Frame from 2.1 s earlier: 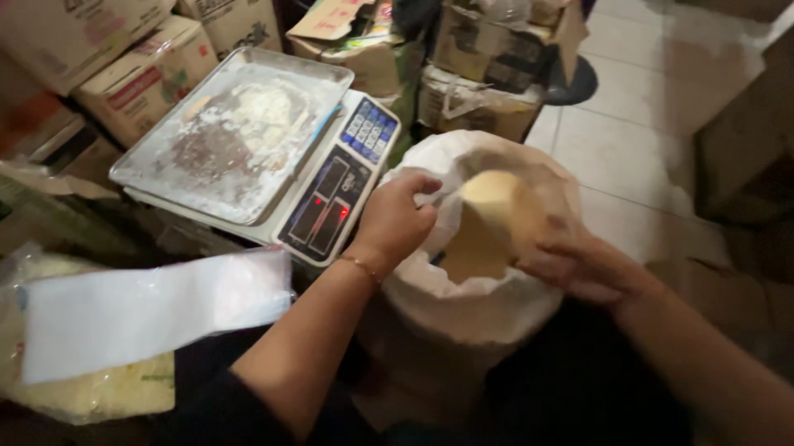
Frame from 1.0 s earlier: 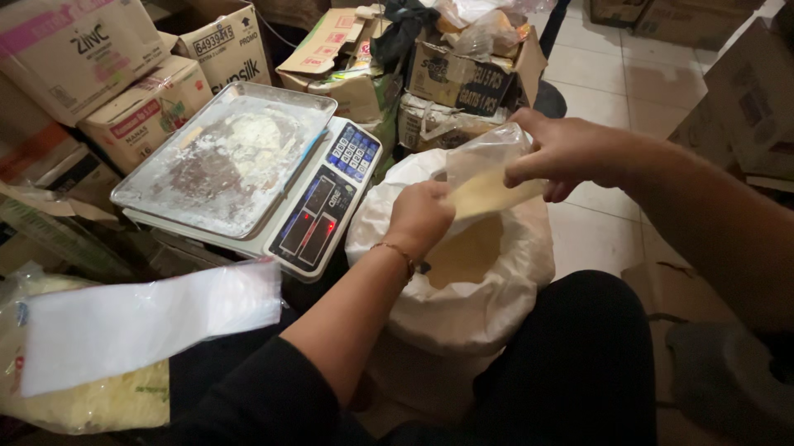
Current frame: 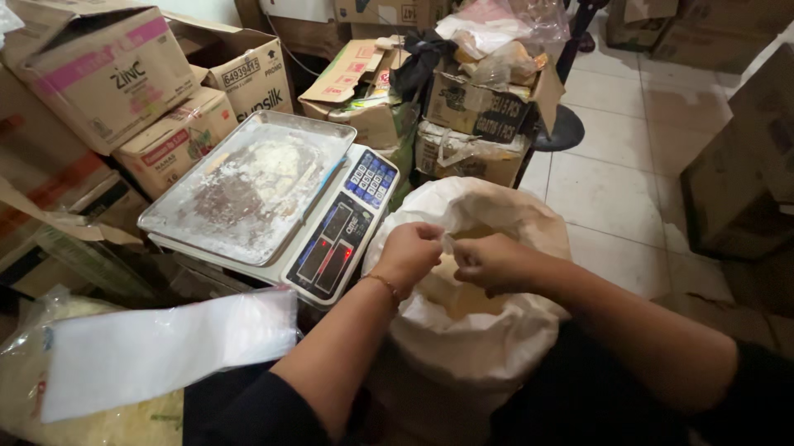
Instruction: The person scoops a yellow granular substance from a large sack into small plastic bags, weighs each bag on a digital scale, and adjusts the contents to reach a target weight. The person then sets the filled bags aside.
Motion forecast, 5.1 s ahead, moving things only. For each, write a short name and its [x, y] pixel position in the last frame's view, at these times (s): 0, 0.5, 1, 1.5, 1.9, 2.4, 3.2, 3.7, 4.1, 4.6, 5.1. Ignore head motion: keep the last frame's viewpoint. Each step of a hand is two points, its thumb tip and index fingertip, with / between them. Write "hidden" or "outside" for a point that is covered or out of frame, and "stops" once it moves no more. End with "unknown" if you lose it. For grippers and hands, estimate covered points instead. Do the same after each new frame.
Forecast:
small clear plastic bag: [443, 273] [453, 281] [463, 243] [468, 238] [499, 294] [498, 300] [434, 218] [215, 163] [250, 185] [264, 190] [264, 190]
left hand: [437, 246]/[444, 232] [438, 248]/[430, 255] [442, 185]/[455, 192] [448, 186]/[490, 201] [484, 243]/[507, 257] [495, 263]/[511, 268] [418, 238]/[435, 246] [355, 251]/[364, 246] [364, 251]/[373, 244] [374, 262]/[383, 254] [386, 273]/[392, 266]
right hand: [456, 276]/[464, 273] [465, 277]/[466, 271] [468, 211]/[464, 208] [485, 149]/[482, 163] [470, 219]/[469, 231] [483, 214]/[480, 228] [431, 140]/[451, 157] [207, 98]/[230, 126] [291, 155]/[295, 176] [327, 166]/[329, 180] [445, 249]/[444, 259]

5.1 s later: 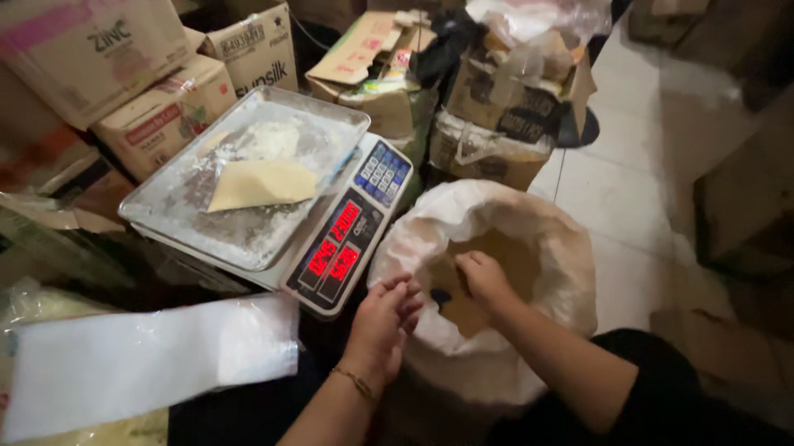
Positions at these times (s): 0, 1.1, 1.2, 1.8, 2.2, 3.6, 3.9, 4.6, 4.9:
small clear plastic bag: [266, 183] [266, 183] [266, 183] [266, 183] [266, 183] [443, 325] [437, 325] [458, 325] [456, 330]
small blue scoop: [439, 297] [440, 302] [441, 297] [466, 300] hidden hidden [487, 378] stops
left hand: [401, 289]/[406, 281] [398, 297]/[405, 289] [403, 292]/[409, 283] [400, 295]/[411, 284] [374, 298]/[386, 286] [417, 281]/[420, 258] [437, 304]/[427, 293] [432, 322]/[424, 308] [456, 306]/[447, 300]
right hand: [459, 260]/[458, 271] [440, 326]/[433, 315] [457, 333]/[444, 318] [501, 303]/[503, 297] [336, 178]/[350, 187] [466, 311]/[469, 297] [499, 303]/[517, 299] [490, 317]/[502, 306] [494, 294]/[509, 288]

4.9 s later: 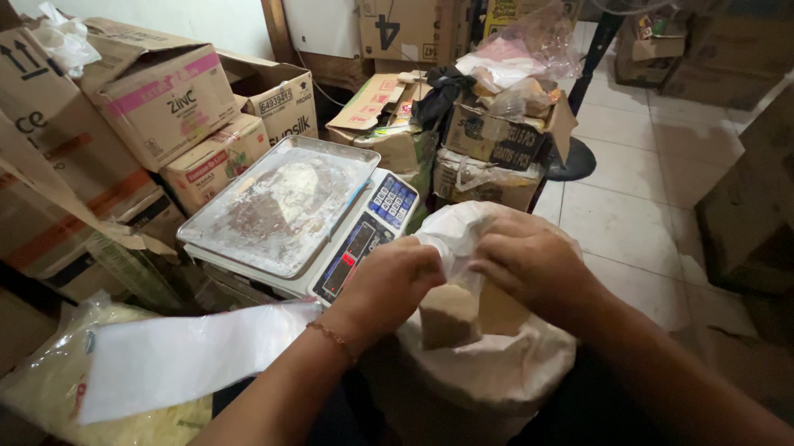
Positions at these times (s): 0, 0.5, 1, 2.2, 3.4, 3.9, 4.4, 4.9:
small clear plastic bag: [449, 304] [446, 324] [433, 345] hidden [438, 293] [455, 272] [442, 285] [571, 176]
left hand: [444, 277]/[437, 273] [464, 270]/[457, 260] [467, 309]/[467, 286] [460, 267]/[465, 270] [465, 274]/[465, 242] [469, 253]/[469, 270] [457, 274]/[442, 269] [493, 172]/[496, 174]
right hand: [474, 266]/[487, 261] [451, 292]/[442, 285] [432, 297]/[441, 297] [445, 279]/[447, 283] [445, 255]/[441, 261] [484, 226]/[484, 238] [481, 257]/[484, 271] [484, 208]/[475, 220]

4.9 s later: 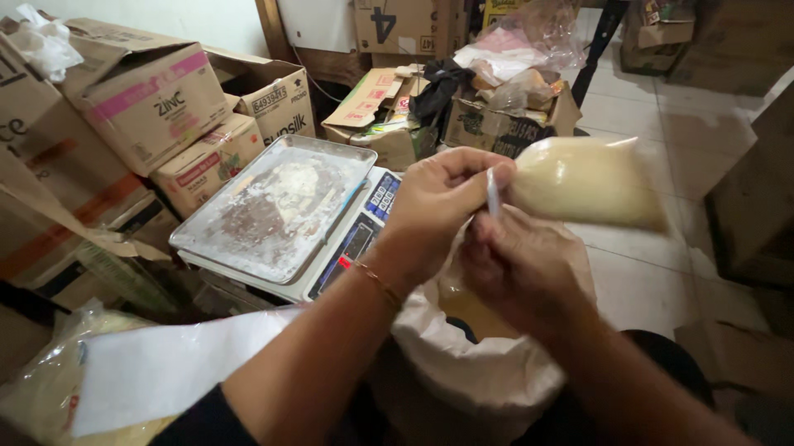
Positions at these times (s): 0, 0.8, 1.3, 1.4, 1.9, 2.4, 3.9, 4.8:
small clear plastic bag: [581, 183] [441, 321] [428, 345] [428, 350] [441, 341] [439, 349] [437, 344] [455, 330]
left hand: [497, 181]/[501, 182] [433, 267]/[435, 269] [430, 299]/[434, 296] [432, 300]/[436, 297] [443, 311]/[432, 296] [444, 319]/[447, 303] [445, 311]/[444, 308] [457, 318]/[450, 311]
right hand: [489, 218]/[480, 230] [442, 268]/[451, 266] [435, 308]/[439, 291] [436, 307]/[440, 294] [449, 317]/[448, 311] [448, 321]/[450, 316] [448, 309]/[458, 301] [468, 305]/[476, 304]

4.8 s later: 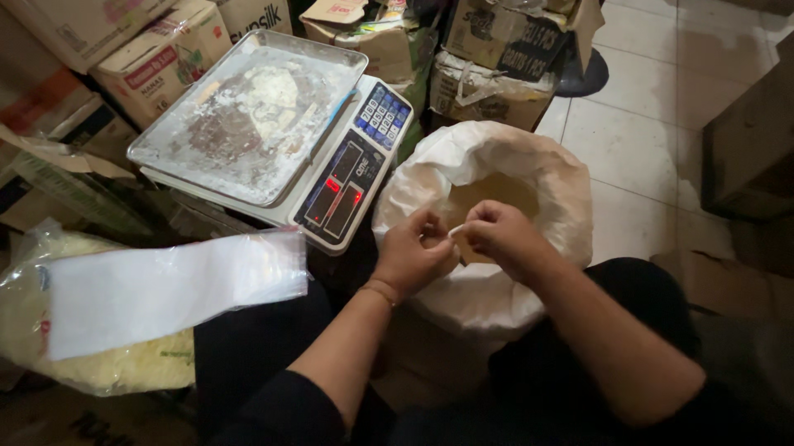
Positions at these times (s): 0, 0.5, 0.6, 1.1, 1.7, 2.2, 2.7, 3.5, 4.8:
small clear plastic bag: [447, 254] [452, 247] [454, 245] [570, 195] [605, 210] hidden hidden hidden hidden
small clear plastic bag: hidden hidden hidden hidden hidden hidden hidden [271, 260] [335, 203]
left hand: [450, 242]/[442, 234] [451, 228]/[445, 224] [452, 215]/[445, 211] [509, 201]/[495, 188] [471, 240]/[468, 259] [464, 245]/[462, 260] [449, 236]/[461, 226] [207, 204]/[232, 209] [220, 212]/[239, 222]
right hand: [463, 228]/[471, 227] [458, 214]/[458, 226] [467, 196]/[459, 206] [600, 191]/[562, 191] [608, 210]/[619, 221] [599, 207]/[600, 200] [529, 136]/[521, 142] [302, 248]/[311, 258] [380, 158]/[380, 161]

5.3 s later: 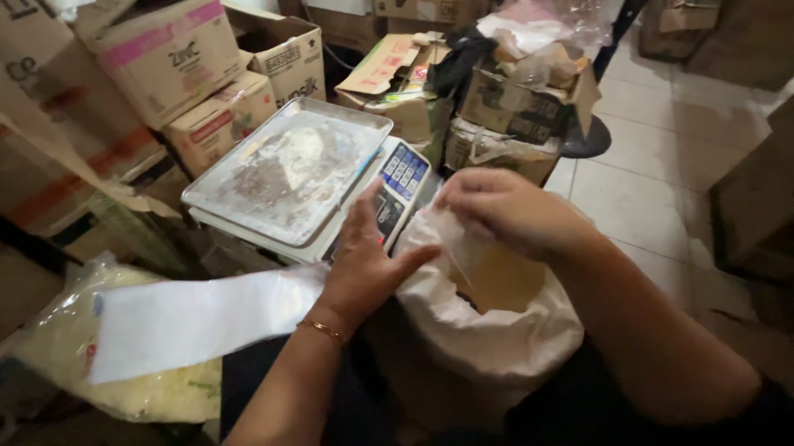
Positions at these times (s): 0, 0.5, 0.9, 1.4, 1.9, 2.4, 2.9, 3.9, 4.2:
clear plastic scooping cup: [450, 262] [450, 262] [450, 262] [450, 262] [450, 262] [450, 262] [462, 259] [485, 254] [497, 269]
small clear plastic bag: [462, 242] [480, 220] [427, 251] [432, 265] [433, 293] [425, 325] [432, 299] [429, 308] [423, 309]
left hand: [434, 251]/[381, 191] [421, 278]/[427, 275] [417, 238]/[426, 250] [425, 234]/[429, 282] [406, 273]/[415, 264] [404, 294]/[427, 287] [411, 278]/[430, 273] [407, 278]/[432, 268] [405, 273]/[427, 266]
right hand: [455, 202]/[444, 207] [534, 158]/[526, 164] [461, 221]/[471, 211] [446, 242]/[438, 231] [457, 268]/[434, 260] [487, 267]/[482, 263] [451, 270]/[449, 259] [492, 266]/[488, 260] [495, 277]/[491, 273]

